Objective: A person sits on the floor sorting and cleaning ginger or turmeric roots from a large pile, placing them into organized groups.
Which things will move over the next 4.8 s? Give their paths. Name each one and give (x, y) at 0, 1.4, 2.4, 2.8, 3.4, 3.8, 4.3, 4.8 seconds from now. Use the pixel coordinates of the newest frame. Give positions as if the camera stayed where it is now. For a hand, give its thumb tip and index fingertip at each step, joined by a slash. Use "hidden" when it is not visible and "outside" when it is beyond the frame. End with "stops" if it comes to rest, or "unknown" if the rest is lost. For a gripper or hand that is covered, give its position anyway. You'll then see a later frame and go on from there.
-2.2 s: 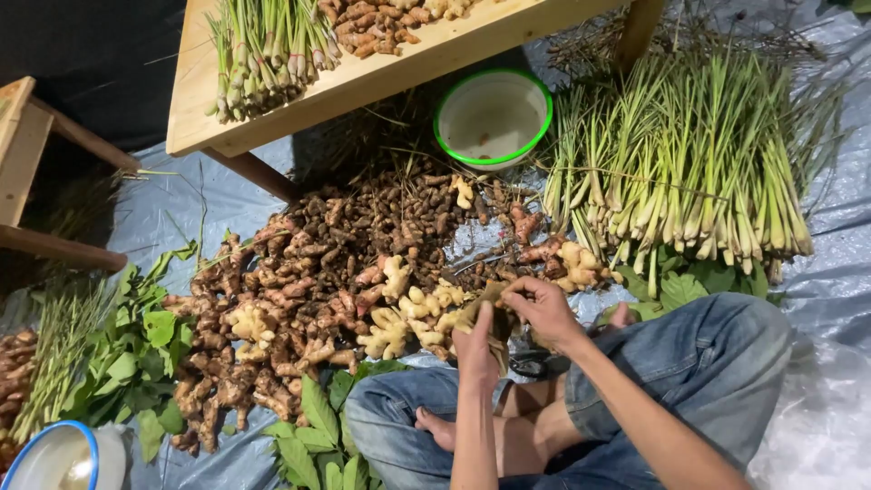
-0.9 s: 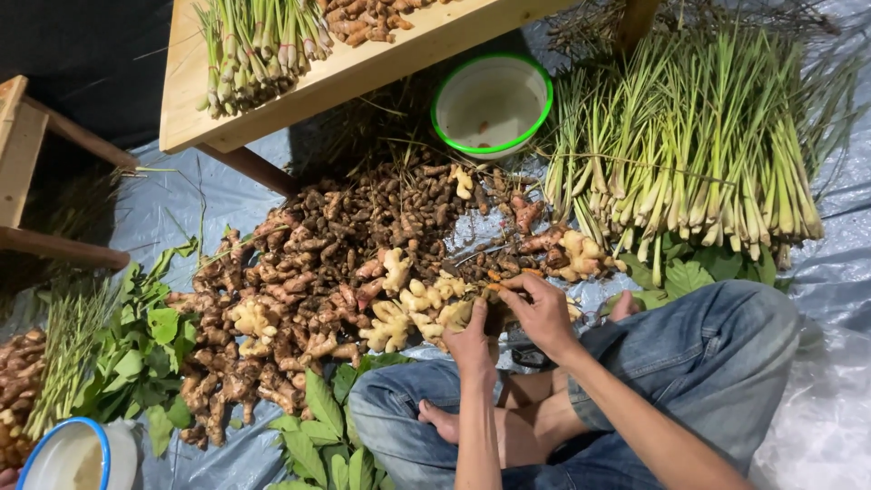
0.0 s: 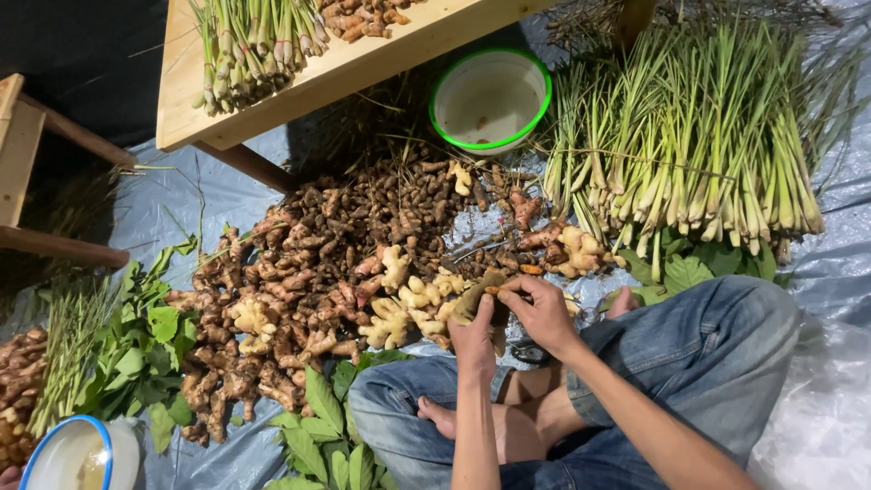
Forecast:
olive-brown cleaning cloth: (479, 299) (482, 310) (489, 293) (481, 278) (484, 279) (483, 282) (492, 287) (482, 281)
small orange turmeric piece: (493, 290) (496, 283) hidden hidden hidden (496, 265) (510, 251) (492, 278)
left hand: (486, 291)/(484, 286) (484, 293)/(480, 293) (471, 272)/(476, 277) (472, 268)/(474, 273) (474, 265)/(472, 269) (475, 264)/(476, 266) (475, 277)/(486, 275) (450, 279)/(477, 265)
right hand: (502, 287)/(498, 292) (501, 287)/(512, 313) (487, 279)/(483, 271) (488, 269)/(485, 275) (495, 265)/(492, 270) (493, 275)/(493, 268) (512, 257)/(511, 252) (494, 271)/(493, 271)

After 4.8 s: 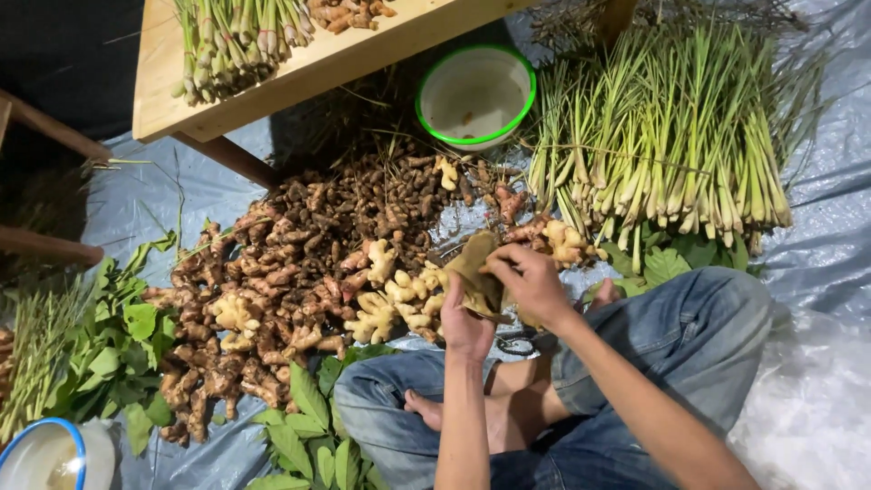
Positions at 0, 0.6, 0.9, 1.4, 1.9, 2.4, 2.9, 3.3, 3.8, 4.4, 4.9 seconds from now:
olive-brown cleaning cloth: (475, 272) (482, 273) (481, 275) (480, 278) (478, 277) (475, 273) (478, 288) stops
left hand: (443, 270)/(470, 257) (481, 264)/(483, 246) (467, 265)/(477, 260) (459, 260)/(473, 255) (456, 259)/(474, 248) (482, 263)/(482, 258) (466, 268)/(471, 273) (451, 275)/(475, 274) (460, 266)/(483, 277) (470, 276)/(478, 287) (474, 270)/(488, 288)
right hand: (488, 261)/(486, 261) (495, 246)/(494, 248) (488, 262)/(488, 257) (481, 274)/(484, 266) (487, 275)/(491, 264) (488, 271)/(491, 269) (493, 272)/(495, 260) (485, 282)/(487, 271) (483, 282)/(485, 271) (496, 270)/(493, 267) (489, 281)/(481, 262)

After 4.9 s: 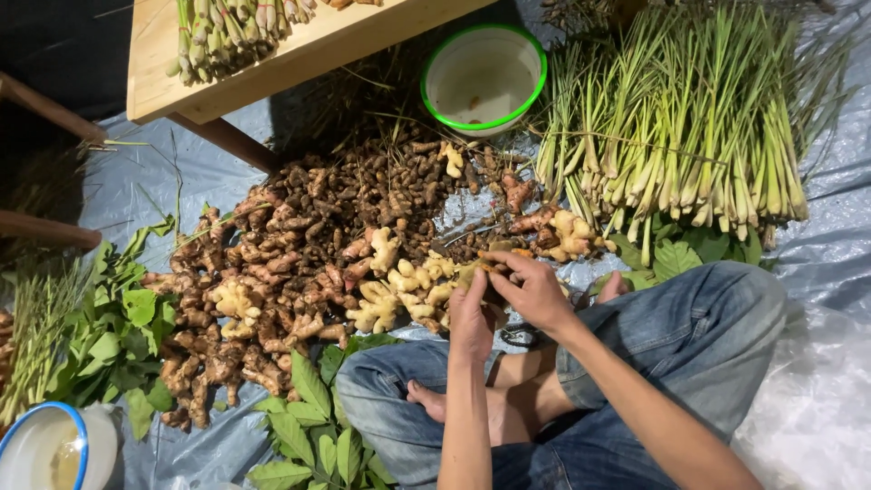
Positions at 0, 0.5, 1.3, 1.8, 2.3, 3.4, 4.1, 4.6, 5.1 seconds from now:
olive-brown cleaning cloth: (478, 283) (484, 286) (486, 288) (488, 286) (490, 281) (475, 278) (474, 277) (479, 284) (427, 298)
small orange turmeric piece: (485, 255) (488, 257) (485, 270) (503, 252) hidden hidden (498, 258) hidden hidden
left hand: (477, 263)/(490, 281) (483, 266)/(496, 284) (473, 278)/(491, 279) (468, 275)/(489, 276) (467, 273)/(492, 269) (476, 275)/(472, 272) (479, 275)/(474, 271) (484, 276)/(482, 272) (414, 284)/(414, 279)
right hand: (491, 275)/(483, 255) (498, 270)/(492, 261) (491, 272)/(484, 265) (500, 259)/(499, 254) (505, 257)/(507, 253) (490, 283)/(495, 287) (497, 271)/(496, 262) (488, 284)/(486, 276) (517, 333)/(518, 327)

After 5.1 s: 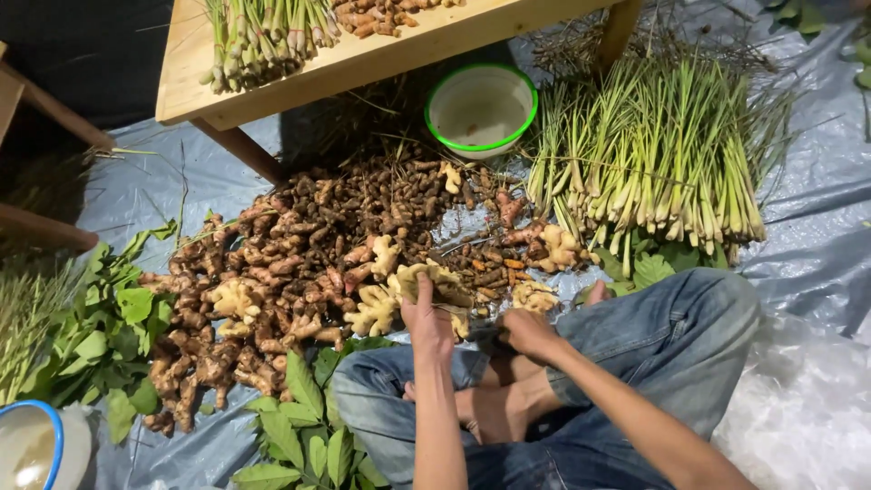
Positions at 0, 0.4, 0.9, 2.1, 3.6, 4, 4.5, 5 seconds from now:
olive-brown cleaning cloth: (433, 287) (404, 300) (386, 316) (362, 289) (434, 265) (464, 275) (461, 248) (469, 242)
black-handled scissors: (501, 342) (496, 345) (493, 345) (439, 224) hidden hidden hidden hidden
left hand: (424, 272)/(421, 272) (393, 289)/(389, 284) (368, 302)/(373, 297) (323, 261)/(333, 265) (435, 254)/(435, 250) (465, 268)/(463, 262) (460, 232)/(467, 225) (443, 225)/(463, 222)
right hand: (508, 335)/(508, 330) (503, 334)/(498, 330) (501, 346)/(497, 334) (445, 202)/(449, 202) (484, 245)/(482, 248) (486, 258)/(475, 255) (474, 246)/(463, 234) (487, 212)/(483, 207)

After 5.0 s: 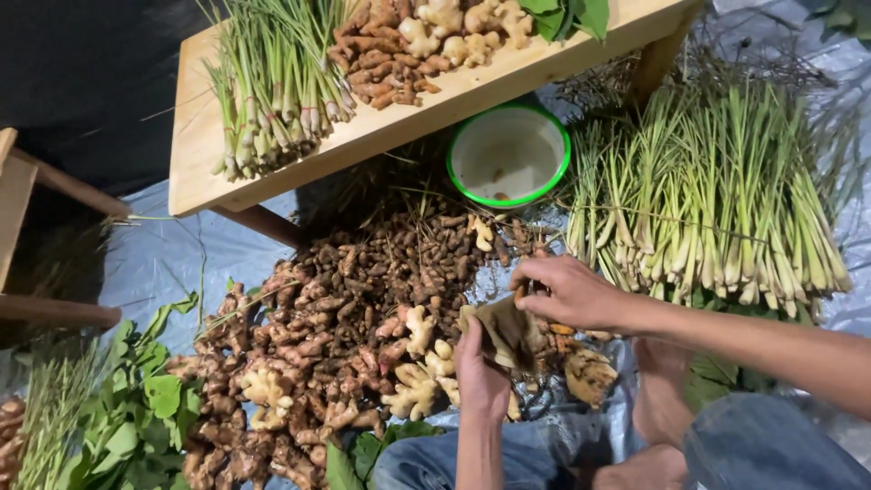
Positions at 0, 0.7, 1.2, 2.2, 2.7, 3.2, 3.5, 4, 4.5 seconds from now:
olive-brown cleaning cloth: (505, 333) (501, 329) (486, 333) (488, 332) (498, 329) (500, 344) (492, 336) (450, 299) (427, 285)
small orange turmeric piece: (520, 290) (497, 312) (497, 310) (501, 308) (503, 304) (493, 308) (485, 296) (473, 277) (439, 180)
left hand: (473, 317)/(495, 306) (475, 320)/(495, 292) (491, 322)/(498, 313) (494, 318)/(495, 316) (495, 313)/(486, 301) (483, 321)/(484, 309) (486, 318)/(482, 306) (468, 286)/(455, 282) (415, 281)/(432, 264)
right hand: (524, 299)/(518, 291) (507, 308)/(505, 310) (506, 312)/(501, 313) (509, 314)/(512, 312) (512, 310)/(513, 296) (501, 311)/(506, 301) (495, 310)/(494, 301) (476, 284)/(478, 284) (446, 187)/(444, 181)

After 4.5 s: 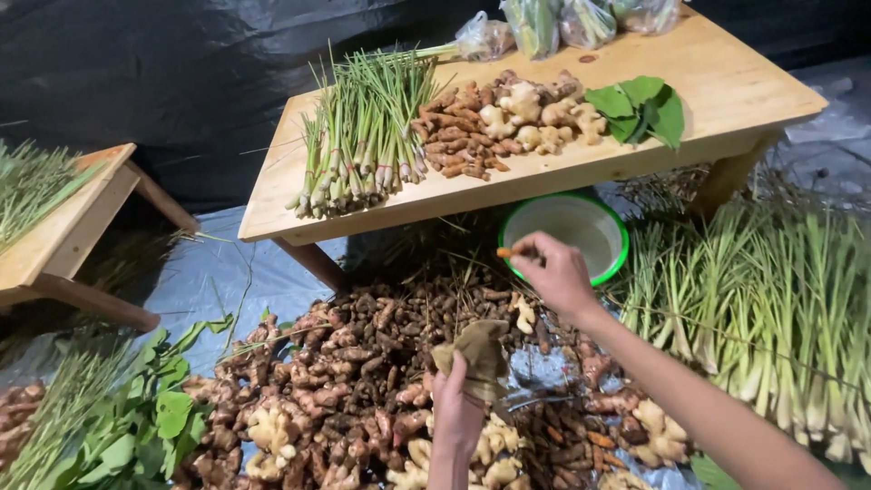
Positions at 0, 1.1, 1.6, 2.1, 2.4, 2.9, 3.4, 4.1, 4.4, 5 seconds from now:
olive-brown cleaning cloth: (475, 357) (444, 349) (480, 374) (447, 401) (458, 400) (473, 405) (505, 424) (510, 411) (507, 407) (504, 415)
small orange turmeric piece: (508, 252) (459, 176) (459, 176) (459, 176) hidden hidden hidden hidden hidden hidden
left hand: (464, 350)/(482, 335) (424, 364)/(440, 339) (444, 371)/(472, 360) (415, 395)/(434, 375) (431, 391)/(447, 380) (450, 388)/(464, 383) (497, 387)/(506, 387) (524, 399)/(526, 392) (524, 399)/(524, 387) (525, 402)/(522, 396)
right hand: (514, 260)/(512, 254) (452, 389)/(451, 369) (477, 420)/(474, 415) (563, 414)/(562, 412) (545, 418)/(550, 403) (545, 410)/(546, 404) (546, 407)/(539, 401) (554, 387)/(544, 394) (541, 401)/(536, 389) (535, 406)/(536, 400)

